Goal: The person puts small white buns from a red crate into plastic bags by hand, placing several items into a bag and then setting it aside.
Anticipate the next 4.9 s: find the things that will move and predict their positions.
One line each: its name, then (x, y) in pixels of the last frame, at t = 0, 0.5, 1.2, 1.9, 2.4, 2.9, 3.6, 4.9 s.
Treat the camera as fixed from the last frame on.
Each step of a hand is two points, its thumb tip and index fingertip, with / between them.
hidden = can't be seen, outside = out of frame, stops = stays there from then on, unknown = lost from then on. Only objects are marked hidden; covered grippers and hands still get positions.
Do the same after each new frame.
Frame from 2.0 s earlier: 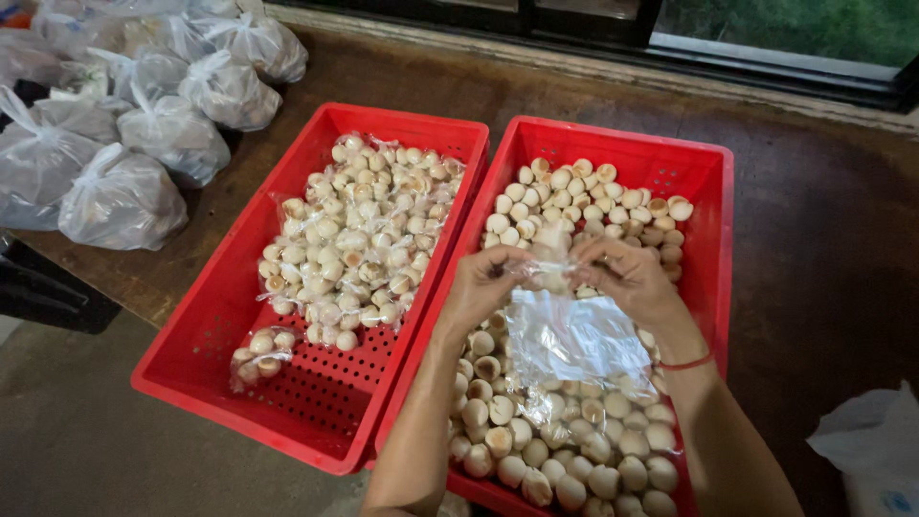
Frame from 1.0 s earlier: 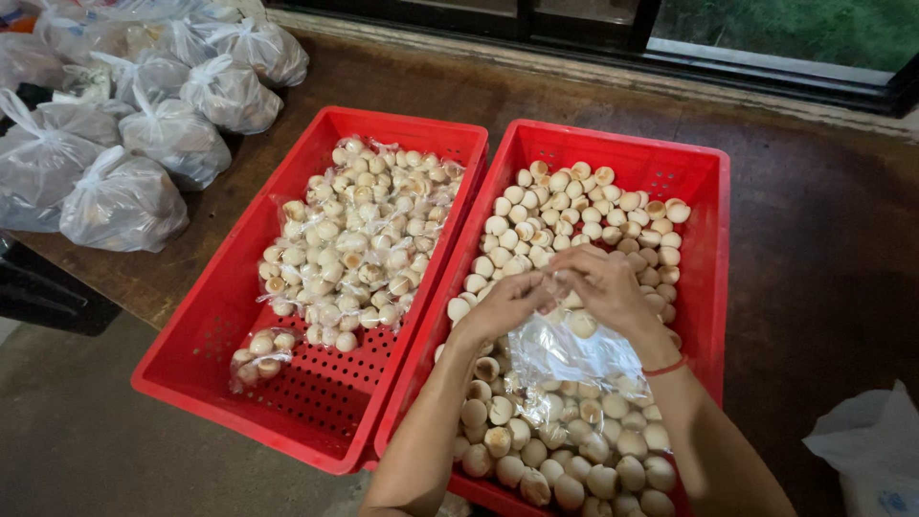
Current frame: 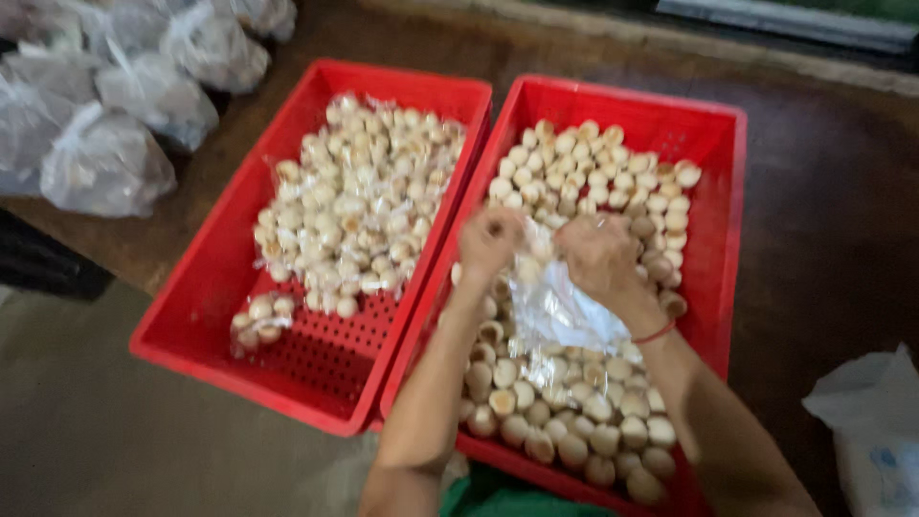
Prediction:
small clear plastic bag of buns: (533, 256) (379, 242) hidden hidden hidden hidden hidden hidden
small clear plastic bag for buns: hidden hidden (551, 242) (562, 230) (557, 252) (561, 238) (511, 226) (565, 246)
left hand: (518, 218)/(522, 222) (501, 223)/(488, 200) (538, 232)/(539, 228) (541, 226)/(542, 224) (514, 221)/(513, 224) (536, 219)/(532, 203) (534, 226)/(525, 192) (552, 247)/(551, 206)
right hand: (561, 239)/(563, 240) (623, 204)/(616, 206) (585, 226)/(577, 218) (593, 217)/(580, 215) (627, 237)/(624, 238) (580, 219)/(584, 215) (609, 231)/(635, 200) (581, 252)/(564, 218)

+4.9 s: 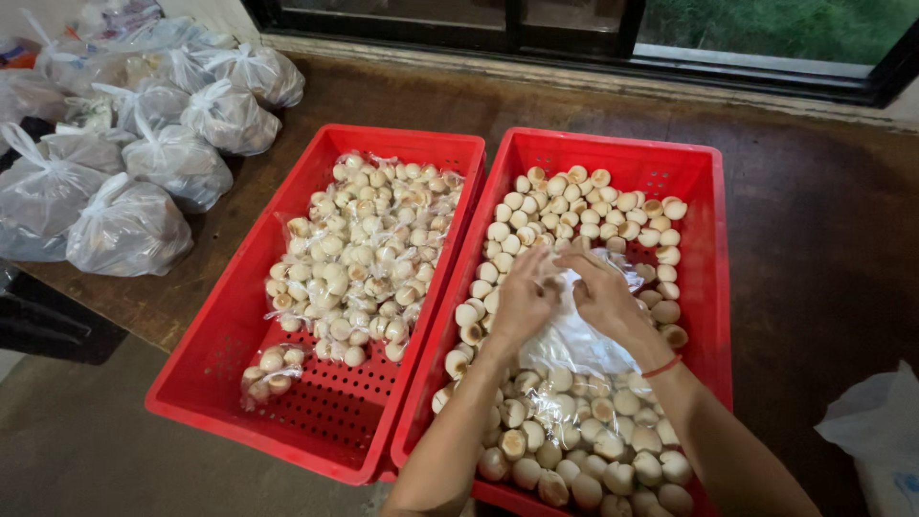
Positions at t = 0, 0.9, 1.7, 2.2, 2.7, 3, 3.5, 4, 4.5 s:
small clear plastic bag for buns: (563, 284) (560, 287) (559, 304) (581, 314) (556, 296) (548, 293) (386, 256) hidden hidden
left hand: (550, 286)/(546, 247) (540, 274)/(537, 266) (545, 280)/(546, 297) (568, 295)/(568, 288) (553, 275)/(558, 279) (543, 271)/(542, 275) (435, 245)/(413, 233) (540, 301)/(538, 298) (552, 270)/(532, 247)
right hand: (578, 289)/(559, 258) (582, 283)/(579, 277) (572, 296)/(567, 290) (576, 279)/(567, 275) (560, 291)/(559, 278) (558, 280)/(556, 276) (619, 237)/(615, 236) (627, 263)/(637, 261) (582, 271)/(586, 262)

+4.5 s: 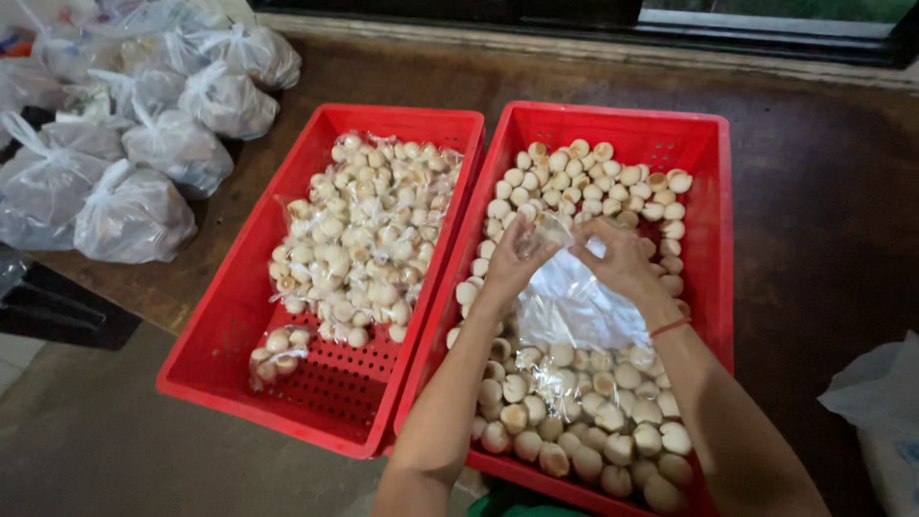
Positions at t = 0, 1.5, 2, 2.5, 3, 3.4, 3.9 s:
small clear plastic bag: (550, 234) (552, 236) (521, 245) (477, 244) (462, 235) (457, 233) (486, 240)
handful of small white buns: hidden hidden hidden hidden (591, 232) (596, 217) (572, 251)
left hand: (552, 242)/(532, 219) (569, 258)/(567, 253) (518, 230)/(512, 223) (509, 242)/(524, 234) (507, 237)/(494, 205) (491, 231)/(478, 198) (533, 249)/(540, 204)
right hand: (582, 242)/(587, 232) (572, 239)/(570, 242) (560, 254)/(568, 255) (584, 227)/(597, 210) (579, 237)/(593, 230) (586, 213)/(599, 217) (574, 225)/(559, 236)

